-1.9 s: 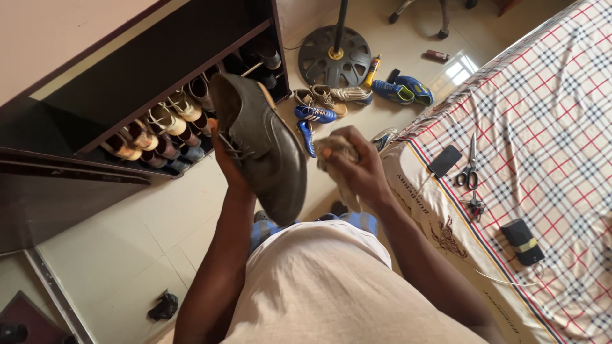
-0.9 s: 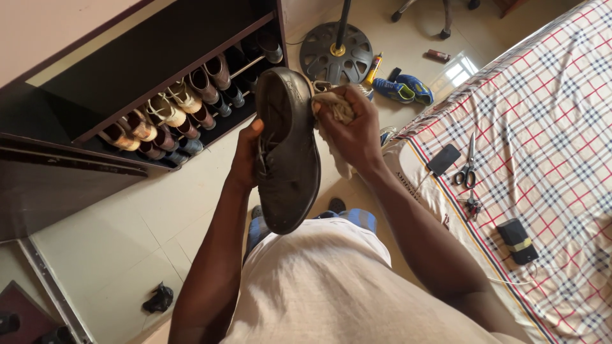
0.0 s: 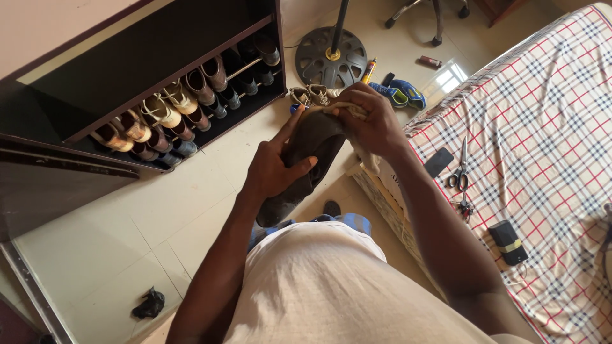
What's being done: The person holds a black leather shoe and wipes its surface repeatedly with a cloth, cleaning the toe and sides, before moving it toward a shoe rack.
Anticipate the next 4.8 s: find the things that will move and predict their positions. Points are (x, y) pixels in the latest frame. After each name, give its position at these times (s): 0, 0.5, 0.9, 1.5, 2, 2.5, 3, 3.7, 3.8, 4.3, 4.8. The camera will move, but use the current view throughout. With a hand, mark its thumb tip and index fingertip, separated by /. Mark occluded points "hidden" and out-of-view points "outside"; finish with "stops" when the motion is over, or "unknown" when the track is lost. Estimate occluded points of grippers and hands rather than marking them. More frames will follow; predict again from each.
black leather shoe: (304, 162) (310, 176) (302, 173) (298, 157) (318, 142) (311, 143) (320, 146) (287, 122) (280, 114) (270, 111) (268, 119)
beige cleaning cloth: (350, 119) (348, 131) (351, 149) (326, 156) (342, 177) (344, 169) (292, 81) (290, 116) (297, 130) (284, 121) (309, 146)
left hand: (314, 162)/(297, 102) (320, 178)/(307, 122) (320, 163)/(301, 120) (303, 134)/(279, 118) (288, 116)/(289, 107) (274, 116)/(283, 111) (295, 118)/(285, 107) (262, 107)/(260, 101) (252, 103)/(251, 100) (251, 110)/(248, 106) (230, 109)/(231, 106)
right hand: (335, 114)/(332, 104) (333, 130)/(329, 121) (338, 128)/(333, 119) (305, 179)/(320, 113) (327, 146)/(323, 120) (338, 127)/(335, 114) (296, 91)/(289, 75) (285, 138)/(281, 129) (296, 154)/(291, 147) (282, 131)/(273, 126) (314, 160)/(306, 153)

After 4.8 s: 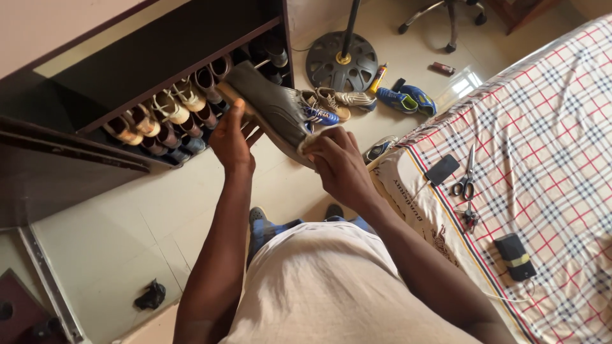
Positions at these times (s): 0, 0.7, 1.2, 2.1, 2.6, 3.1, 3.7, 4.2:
black leather shoe: (273, 115) (265, 129) (248, 127) (278, 156) (283, 167) (293, 164) (284, 139) (276, 118)
beige cleaning cloth: (310, 142) (286, 147) (281, 160) (291, 119) (311, 120) (311, 104) (280, 140) (281, 172)
left hand: (235, 104)/(237, 101) (225, 102)/(251, 89) (208, 107)/(237, 89) (245, 124)/(264, 112) (255, 132)/(282, 125) (278, 135)/(294, 118) (265, 110)/(278, 98) (237, 96)/(267, 83)
right hand: (314, 157)/(307, 150) (296, 166)/(290, 153) (285, 180)/(284, 168) (288, 127)/(292, 114) (310, 110)/(308, 103) (309, 106)/(309, 101) (280, 162)/(267, 145) (276, 192)/(272, 184)

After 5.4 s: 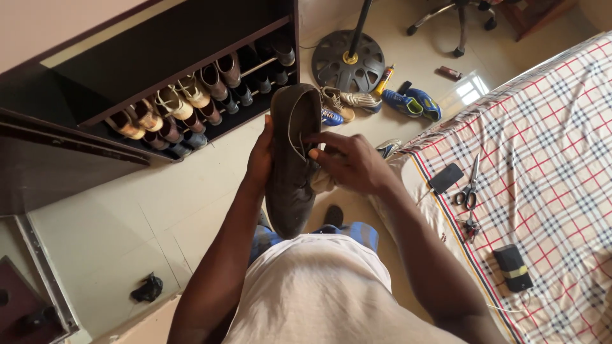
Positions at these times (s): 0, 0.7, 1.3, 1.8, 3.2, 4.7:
black leather shoe: (291, 162) (298, 171) (318, 162) (306, 147) (282, 133) (292, 129)
beige cleaning cloth: (323, 178) (346, 188) (343, 163) (358, 131) (308, 105) (314, 160)
left hand: (265, 118)/(300, 122) (302, 118)/(326, 134) (329, 166)/(322, 136) (289, 134)/(289, 136) (256, 127)/(289, 116) (261, 120)/(295, 117)
right hand: (315, 154)/(308, 141) (333, 151)/(329, 153) (331, 139)/(332, 129) (348, 144)/(368, 121) (308, 147)/(307, 124) (288, 171)/(297, 162)

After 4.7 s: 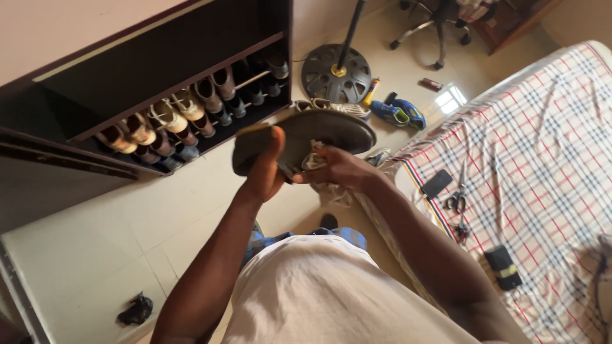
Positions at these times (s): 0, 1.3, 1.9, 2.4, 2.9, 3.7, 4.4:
black leather shoe: (301, 140) (319, 119) (304, 149) (296, 152) (268, 153) (281, 160) (283, 160)
beige cleaning cloth: (323, 170) (302, 161) (356, 123) (339, 147) (323, 168) (310, 181) (300, 190)
left hand: (273, 133)/(303, 129) (243, 126)/(311, 124) (318, 161)/(325, 156) (290, 163)/(305, 152) (289, 165)/(293, 166) (281, 200)/(278, 193) (267, 214)/(269, 203)
right hand: (300, 181)/(306, 172) (299, 166)/(301, 153) (362, 89)/(361, 87) (253, 178)/(239, 151) (331, 131)/(324, 133) (298, 160)/(288, 157) (296, 145)/(285, 155)

